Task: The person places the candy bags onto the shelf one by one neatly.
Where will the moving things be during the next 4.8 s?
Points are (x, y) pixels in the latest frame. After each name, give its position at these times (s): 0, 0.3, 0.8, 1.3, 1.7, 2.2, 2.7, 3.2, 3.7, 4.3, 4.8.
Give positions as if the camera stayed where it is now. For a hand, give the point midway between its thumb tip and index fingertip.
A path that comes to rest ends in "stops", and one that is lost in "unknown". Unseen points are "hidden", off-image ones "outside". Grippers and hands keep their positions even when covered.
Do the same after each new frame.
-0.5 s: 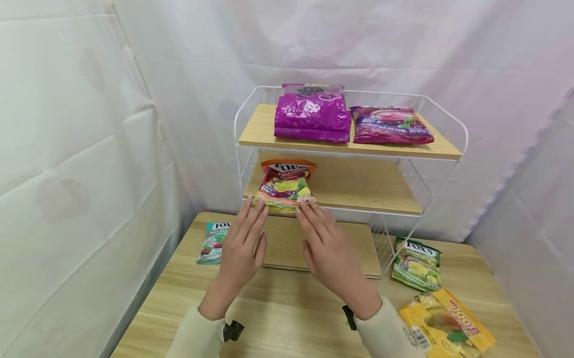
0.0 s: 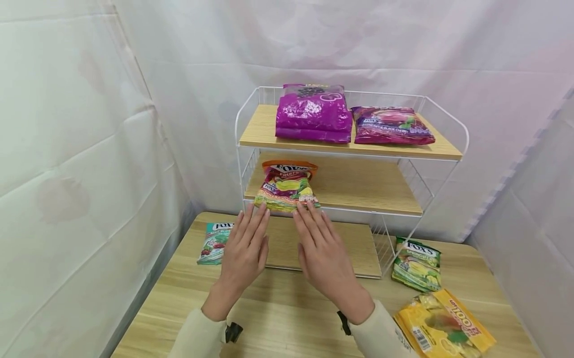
orange Fox's Fruits candy bag: (287, 187) (288, 184) (290, 180) (290, 176) (291, 175) stops
left hand: (267, 225) (271, 221) (272, 215) (274, 214) (275, 211) (277, 208) (284, 212) (283, 212) (283, 211) (284, 214) (283, 218)

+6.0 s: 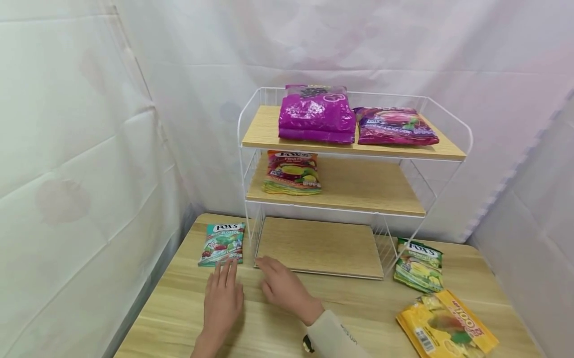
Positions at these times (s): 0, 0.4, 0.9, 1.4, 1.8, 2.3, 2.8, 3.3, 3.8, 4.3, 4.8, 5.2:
teal Fox's Mint Blossom candy bag: (223, 244) (223, 244) (223, 244) (223, 244) (224, 242) (224, 240) (223, 247) (224, 253) (225, 261) (226, 270) (230, 276) (231, 284)
left hand: (236, 275) (219, 273) (210, 268) (207, 267) (206, 264) (205, 265) (205, 276) (209, 286) (208, 295) (212, 309) (213, 313) (217, 322)
right hand: (258, 271) (246, 275) (239, 272) (240, 274) (242, 269) (241, 270) (241, 279) (240, 285) (243, 293) (248, 299) (254, 306) (260, 310)

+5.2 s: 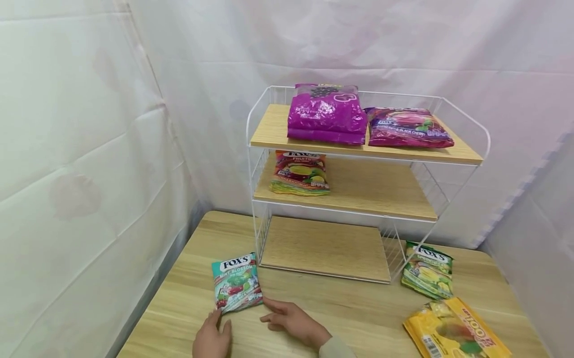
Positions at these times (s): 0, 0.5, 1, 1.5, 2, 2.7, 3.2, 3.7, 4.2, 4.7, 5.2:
teal Fox's Mint Blossom candy bag: (237, 283) (237, 284) (236, 285) (241, 294) (247, 302) (262, 302) (273, 302) (286, 300) (300, 299) (309, 300) (318, 301)
left hand: (222, 320) (210, 302) (216, 294) (222, 306) (229, 313) (243, 309) (256, 306) (271, 305) (286, 302) (294, 302) (305, 303)
right hand: (264, 310) (265, 291) (255, 286) (260, 294) (266, 300) (281, 306) (291, 308) (303, 308) (318, 309) (326, 310) (335, 313)

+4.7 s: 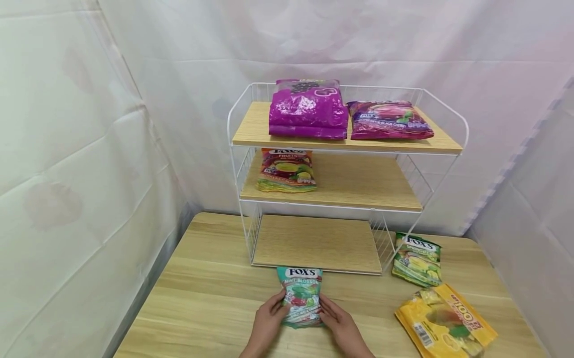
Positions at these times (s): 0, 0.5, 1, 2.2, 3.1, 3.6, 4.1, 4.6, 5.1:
teal Fox's Mint Blossom candy bag: (301, 296) (311, 297) (319, 297) (319, 305) (324, 299) (329, 286) (333, 270) (338, 255) (346, 245)
right hand: (319, 305) (328, 307) (335, 309) (333, 317) (336, 314) (342, 303) (347, 292) (352, 283) (359, 274)

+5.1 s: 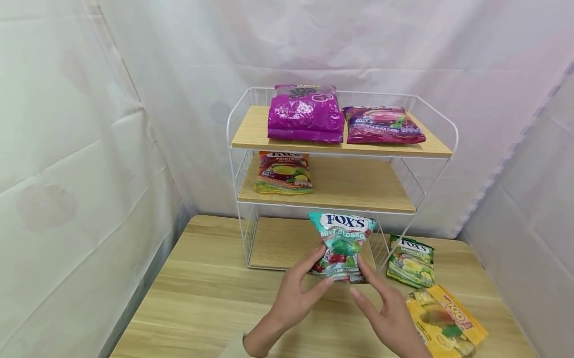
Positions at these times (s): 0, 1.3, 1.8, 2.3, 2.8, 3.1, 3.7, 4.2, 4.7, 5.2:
teal Fox's Mint Blossom candy bag: (342, 246) (348, 210) (349, 202) (348, 198) (345, 193) (345, 191) (343, 188) (342, 189) (342, 187) (340, 182)
left hand: (330, 263) (338, 220) (339, 208) (339, 200) (337, 193) (339, 190) (340, 198) (339, 219) stops
right hand: (355, 274) (362, 237) (363, 225) (364, 213) (364, 200) (366, 194) (363, 194) (360, 214) (355, 220) (352, 217)

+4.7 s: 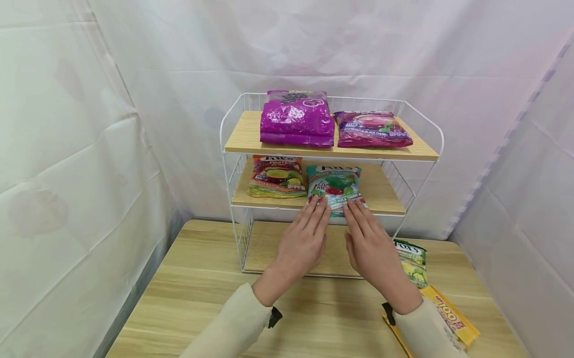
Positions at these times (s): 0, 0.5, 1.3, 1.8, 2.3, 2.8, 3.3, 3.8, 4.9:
yellow mango candy bag: (446, 317) (446, 317) (446, 317) (446, 317) (446, 317) (446, 317) (446, 317) (446, 317) (432, 325)
left hand: (328, 222) (327, 219) (329, 215) (330, 211) (330, 208) (330, 214) (329, 227) (332, 258) (369, 312)
right hand: (347, 222) (344, 218) (344, 216) (343, 213) (342, 212) (342, 217) (342, 232) (354, 265) (403, 328)

